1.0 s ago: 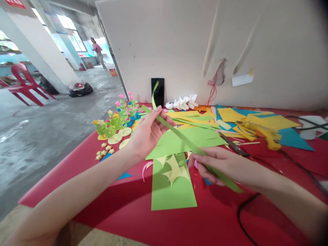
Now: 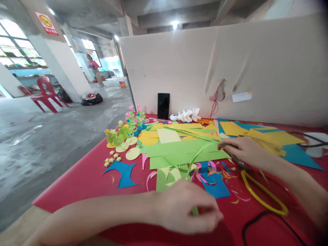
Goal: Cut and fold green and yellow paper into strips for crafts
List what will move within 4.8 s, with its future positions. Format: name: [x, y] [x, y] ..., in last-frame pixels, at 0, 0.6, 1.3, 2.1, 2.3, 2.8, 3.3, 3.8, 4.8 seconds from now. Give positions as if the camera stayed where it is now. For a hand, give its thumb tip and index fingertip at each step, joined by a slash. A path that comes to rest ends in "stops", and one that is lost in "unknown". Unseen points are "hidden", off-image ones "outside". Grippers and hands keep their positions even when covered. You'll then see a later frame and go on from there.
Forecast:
bunch of green paper strips: [197, 137] [192, 133] [185, 133] stops
single green paper strip: [180, 152] [180, 152] [171, 147] [175, 148] [181, 134] [180, 129] [176, 131] stops
large yellow paper sheet: [187, 128] [187, 128] [187, 128] [187, 128] [187, 128] [187, 128] [187, 128] [174, 126] [164, 122]
left hand: [220, 220]/[213, 230] [173, 211]/[199, 206] [179, 223]/[198, 231] [181, 220]/[198, 231] [181, 221]/[198, 230] [188, 222]/[198, 232] [192, 226]/[196, 230] [192, 227]/[196, 230] [188, 225]/[196, 230]
right hand: [223, 146]/[219, 151] [197, 127]/[199, 125] [176, 155]/[176, 152] [185, 147]/[185, 144] [190, 136]/[190, 133] [184, 127]/[183, 124] [183, 127]/[183, 123] [183, 126]/[183, 123] [191, 108]/[192, 109]

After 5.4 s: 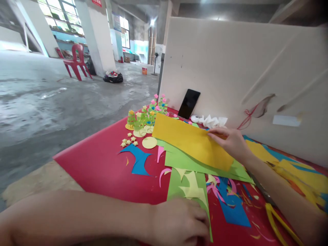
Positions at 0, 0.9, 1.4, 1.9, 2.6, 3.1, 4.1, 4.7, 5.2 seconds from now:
large yellow paper sheet: [192, 141] [191, 141] [191, 141] [193, 141] [208, 157] [242, 182] [249, 164] [255, 169] [257, 167]
left hand: [200, 241]/outside [199, 241]/outside [199, 241]/outside [199, 241]/[208, 245] [200, 156]/[206, 157] [255, 181]/[229, 153] [244, 146]/[225, 130] [250, 150]/[228, 132] [253, 148]/[229, 131]
right hand: [209, 134]/[207, 134] [205, 133]/[206, 133] [207, 135]/[206, 134] [208, 136]/[207, 135] [248, 154]/[240, 153] [276, 160]/[255, 165] [322, 172]/[299, 155] outside outside

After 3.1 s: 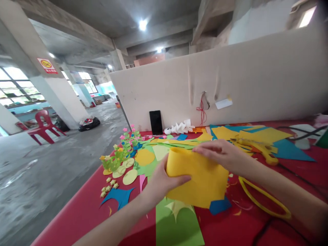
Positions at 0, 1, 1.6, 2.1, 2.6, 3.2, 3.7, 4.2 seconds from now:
large yellow paper sheet: [196, 176] [186, 162] [186, 165] [185, 163] [189, 162] [198, 167] [197, 231] [203, 239]
left hand: [193, 174]/[181, 156] [168, 155]/[161, 146] [169, 157]/[159, 148] [167, 156]/[158, 148] [163, 153]/[162, 150] [163, 152]/[163, 157] [188, 202]/[181, 208] [196, 216]/[185, 223]
right hand: [196, 152]/[194, 159] [209, 151]/[200, 144] [217, 152]/[221, 161] [219, 148]/[234, 166] [224, 145]/[222, 150] unknown

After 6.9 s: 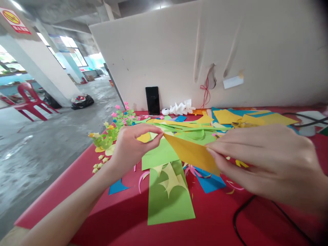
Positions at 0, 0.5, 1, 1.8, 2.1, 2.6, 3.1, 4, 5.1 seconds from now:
large yellow paper sheet: [194, 154] [203, 157] [189, 162] [186, 158] [184, 154] [187, 171] [185, 157] [185, 172] [188, 166]
left hand: [160, 136]/[163, 135] [158, 127]/[162, 128] [179, 157]/[184, 157] [175, 160]/[180, 157] [171, 156]/[176, 154] [178, 172]/[187, 169] [172, 159]/[177, 158] [174, 155]/[180, 157] [182, 168]/[184, 162]
right hand: [213, 157]/[213, 165] [227, 140]/[226, 153] [203, 150]/[198, 143] [211, 140]/[209, 145] [225, 121]/[221, 120] [197, 160]/[193, 165] [216, 122]/[213, 120] [202, 158]/[198, 163] [195, 157]/[192, 163]

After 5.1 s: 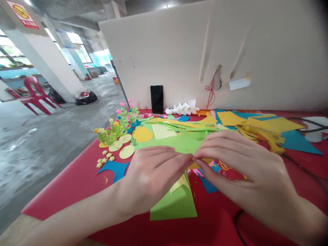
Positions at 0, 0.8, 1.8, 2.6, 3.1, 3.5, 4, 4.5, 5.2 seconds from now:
large yellow paper sheet: [195, 164] [192, 154] [201, 142] [188, 144] [191, 150] [193, 120] [182, 118] [203, 133] [199, 172]
left hand: [188, 166]/[191, 160] [182, 156]/[185, 155] [160, 128]/[165, 128] [179, 144]/[178, 151] [188, 150]/[184, 155] [169, 137]/[169, 136] [156, 131]/[162, 115] [162, 135]/[180, 133] [193, 167]/[199, 139]
right hand: [203, 156]/[200, 161] [226, 124]/[223, 124] [239, 125]/[234, 120] [212, 119]/[211, 113] [183, 168]/[183, 131] [212, 119]/[200, 117] [219, 114]/[215, 115] [226, 110]/[219, 109] [209, 145]/[191, 125]

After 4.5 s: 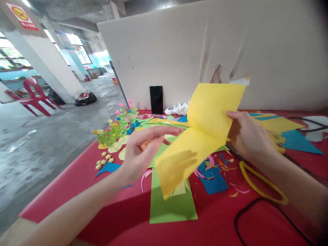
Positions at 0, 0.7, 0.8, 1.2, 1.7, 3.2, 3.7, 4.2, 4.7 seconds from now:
large yellow paper sheet: [202, 133] [199, 174] [193, 164] [193, 154] [193, 157] [197, 154] [196, 154] [193, 159] [192, 160]
left hand: [161, 137]/[179, 134] [193, 169]/[198, 140] [190, 162]/[196, 137] [187, 159]/[194, 144] [188, 163]/[195, 155] [170, 140]/[176, 139] [165, 135]/[171, 133] [184, 151]/[188, 150] [181, 152]/[186, 151]
right hand: [225, 110]/[219, 109] [209, 146]/[190, 126] [207, 152]/[189, 127] [199, 154]/[197, 146] [204, 155]/[201, 161] [208, 139]/[208, 120] [207, 134]/[204, 139] [194, 151]/[193, 152] [194, 151]/[192, 153]

